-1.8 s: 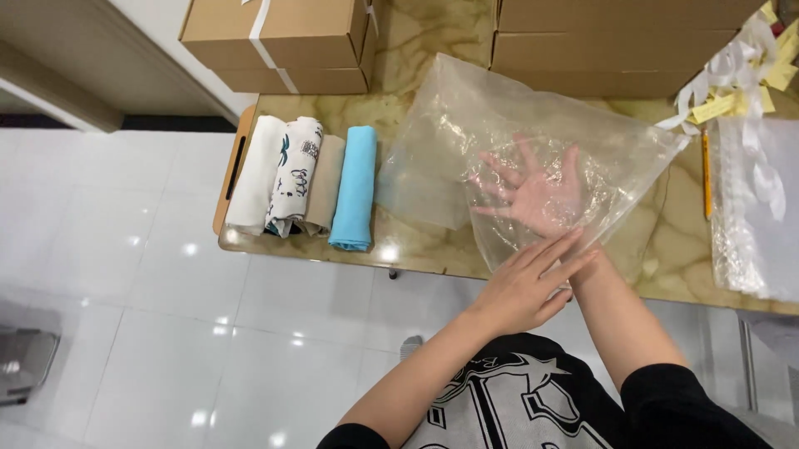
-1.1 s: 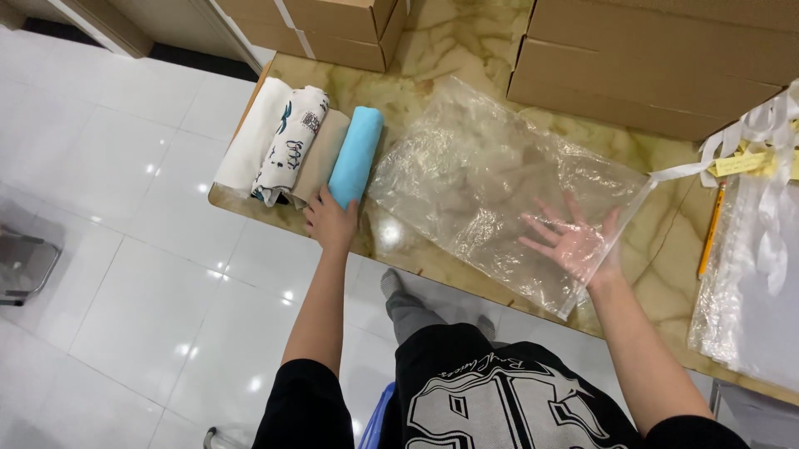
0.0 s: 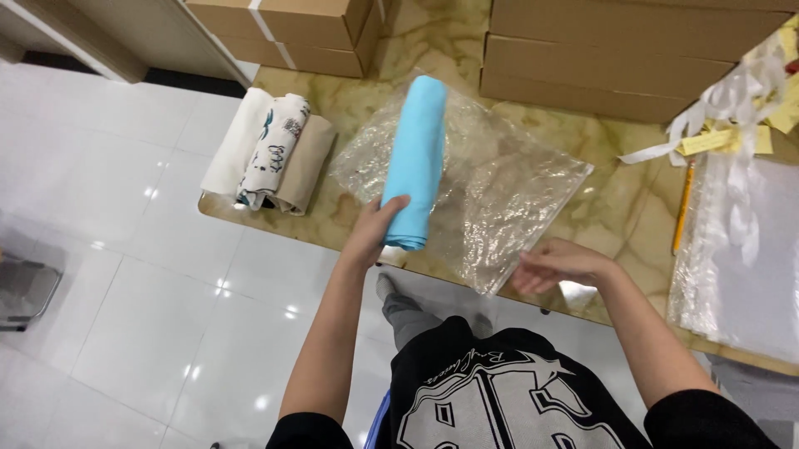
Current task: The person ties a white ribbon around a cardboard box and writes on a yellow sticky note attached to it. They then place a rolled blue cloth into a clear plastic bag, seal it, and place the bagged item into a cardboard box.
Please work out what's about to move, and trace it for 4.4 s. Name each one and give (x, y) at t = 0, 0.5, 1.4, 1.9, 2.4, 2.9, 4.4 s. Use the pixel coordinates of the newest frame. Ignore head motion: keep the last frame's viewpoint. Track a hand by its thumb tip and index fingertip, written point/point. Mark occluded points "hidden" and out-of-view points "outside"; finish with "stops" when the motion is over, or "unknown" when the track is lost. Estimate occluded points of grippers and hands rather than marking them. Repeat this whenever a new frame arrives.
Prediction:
rolled blue cloth: (416, 162) (617, 245) (628, 256) (626, 254) (620, 259) (569, 268) (485, 211)
clear plastic zip bag: (468, 185) (468, 185) (475, 172) (474, 176) (475, 176) (470, 173) (442, 170)
left hand: (411, 191)/(399, 194) (594, 274)/(557, 254) (511, 257)/(519, 248) (513, 268)/(518, 254) (505, 268)/(512, 261) (494, 264)/(501, 227) (428, 263)/(401, 254)
right hand: (512, 252)/(512, 276) (609, 217)/(604, 223) (599, 242)/(641, 234) (600, 242)/(641, 234) (589, 251)/(628, 235) (551, 274)/(571, 235) (484, 229)/(483, 204)

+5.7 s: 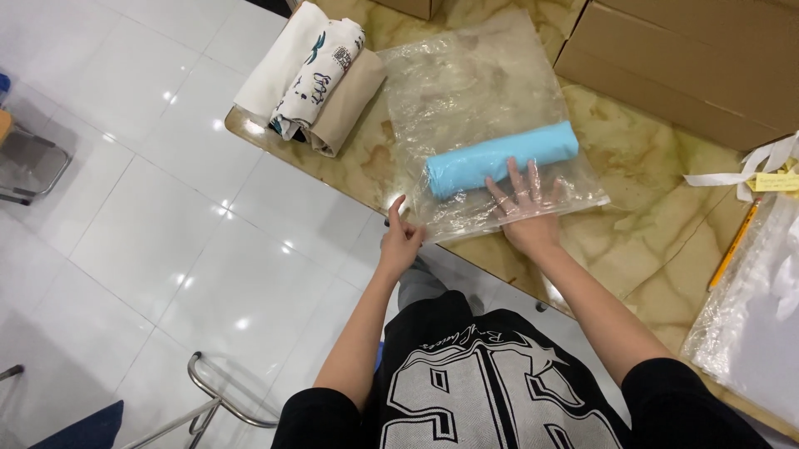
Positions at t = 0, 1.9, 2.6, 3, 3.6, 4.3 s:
rolled blue cloth: (502, 160) (487, 146) (467, 92) (462, 75) (458, 41) (461, 62)
clear plastic zip bag: (487, 127) (482, 142) (474, 128) (477, 130) (478, 133) (475, 149)
left hand: (420, 229)/(403, 197) (427, 230)/(408, 185) (425, 196)/(416, 165) (408, 168)/(400, 154) (401, 177)/(395, 161) (408, 198)/(404, 202)
right hand: (491, 208)/(486, 180) (469, 186)/(474, 160) (446, 128)/(452, 107) (443, 112)/(448, 89) (438, 85)/(444, 60) (507, 208)/(508, 173)

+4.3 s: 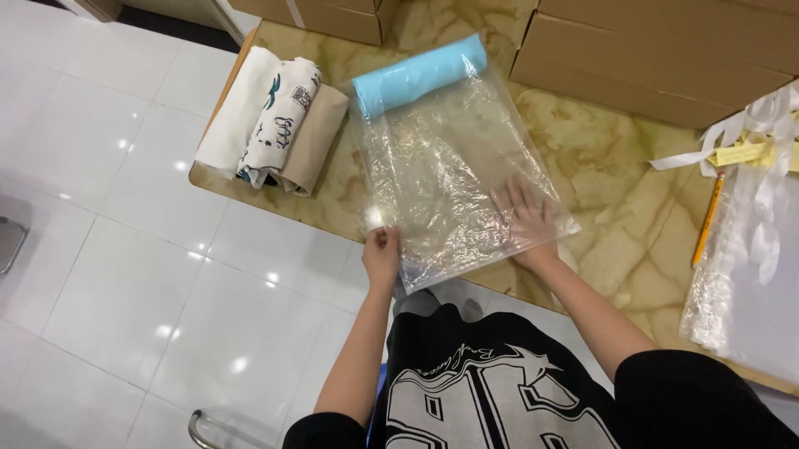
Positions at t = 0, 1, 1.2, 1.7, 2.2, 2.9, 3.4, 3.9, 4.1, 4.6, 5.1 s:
clear plastic zip bag: (452, 168) (456, 172) (456, 172) (454, 178) (452, 177) (456, 174) (451, 182) (454, 181) (452, 183) stops
left hand: (394, 227)/(390, 231) (388, 201)/(368, 183) (402, 150)/(381, 119) (400, 161)/(383, 136) (408, 161)/(388, 136) (399, 174)/(378, 149) (407, 216)/(385, 190) (527, 275)/(522, 242) (556, 276)/(559, 246) (562, 256)/(556, 245) (561, 257)/(561, 247)
right hand: (494, 223)/(489, 189) (499, 167)/(495, 146) (466, 122)/(469, 93) (449, 134)/(455, 110) (410, 149)/(410, 127) (392, 212)/(396, 189) (558, 218)/(571, 197) (572, 241)/(572, 240) (572, 243)/(569, 246) stops

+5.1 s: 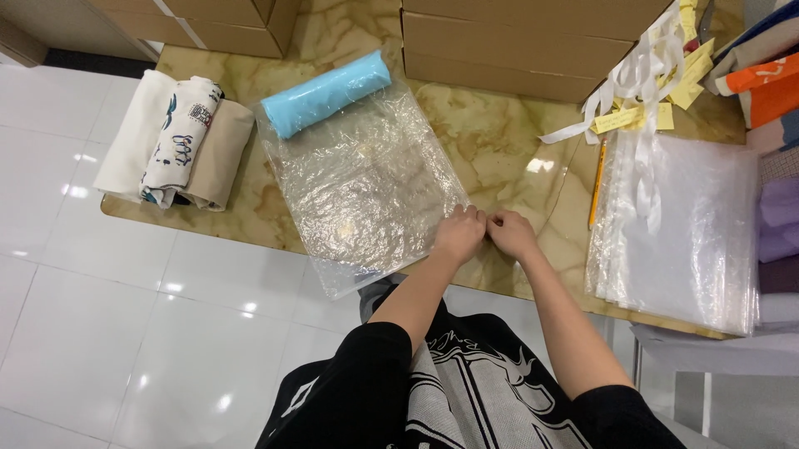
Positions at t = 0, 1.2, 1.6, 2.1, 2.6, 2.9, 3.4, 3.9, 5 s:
clear plastic zip bag: (363, 177) (371, 171) (368, 168) (360, 172) (364, 172) (374, 171) (368, 168) (370, 170) (340, 133)
left hand: (477, 232)/(475, 222) (432, 240)/(435, 233) (350, 277)/(346, 278) (323, 294)/(313, 295) (305, 243)/(282, 232) (307, 224)/(289, 217) (291, 197)/(291, 200) (295, 196)/(297, 201) (249, 188)/(255, 198)
right hand: (485, 221)/(484, 224) (489, 221)/(489, 228) (488, 221)/(490, 230) (489, 220)/(495, 230) (479, 196)/(476, 202) (468, 170)/(462, 167) (427, 137)/(437, 139) (425, 143)/(435, 147) (440, 138)/(438, 141)

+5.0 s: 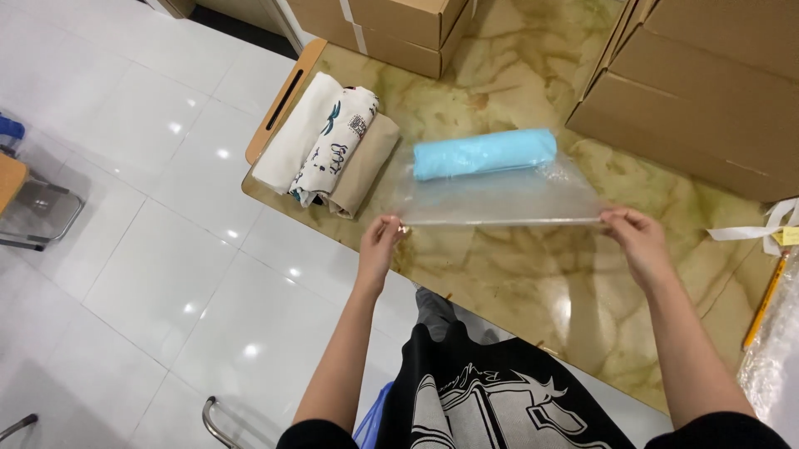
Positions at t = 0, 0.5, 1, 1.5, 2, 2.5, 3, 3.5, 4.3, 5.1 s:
rolled blue cloth: (484, 153) (488, 173) (483, 171) (483, 171) (485, 172) (491, 176) (493, 211) stops
clear plastic zip bag: (497, 185) (490, 215) (488, 212) (488, 212) (491, 213) (493, 213) (493, 224) (495, 223) (494, 230) (491, 223)
left hand: (397, 218)/(399, 229) (409, 269)/(400, 266) (384, 237)/(391, 234) (401, 173)/(395, 166) (411, 157)/(405, 160) (423, 160)/(414, 159) (429, 180)/(419, 187) (426, 177)/(424, 187) (408, 184)/(414, 195) (421, 192)/(409, 202)
right hand: (603, 215)/(599, 217) (574, 268)/(583, 264) (599, 260)/(592, 246) (593, 196)/(590, 185) (548, 144)/(555, 157) (552, 147)/(553, 159) (553, 184)/(557, 193) (559, 179)/(562, 179) (567, 173)/(570, 174) (560, 200)/(564, 217)

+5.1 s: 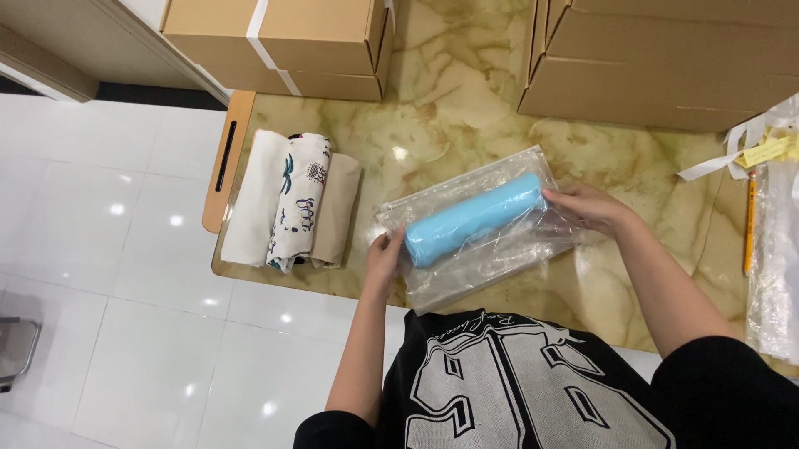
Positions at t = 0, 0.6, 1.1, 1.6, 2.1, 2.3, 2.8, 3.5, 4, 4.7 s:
left hand: (405, 223)/(394, 233) (430, 291)/(427, 293) (410, 291)/(414, 293) (397, 260)/(392, 259) (417, 233)/(399, 234) (422, 234)/(412, 238) (419, 225)/(409, 231) (399, 210)/(397, 217) (399, 215)/(399, 217) (420, 201)/(414, 190)
right hand: (542, 189)/(548, 202) (560, 228)/(560, 234) (575, 228)/(578, 237) (570, 252)/(581, 248) (551, 192)/(555, 197) (545, 198)/(552, 200) (541, 195)/(549, 204) (555, 182)/(557, 190) (554, 179)/(555, 182) (547, 170)/(555, 157)

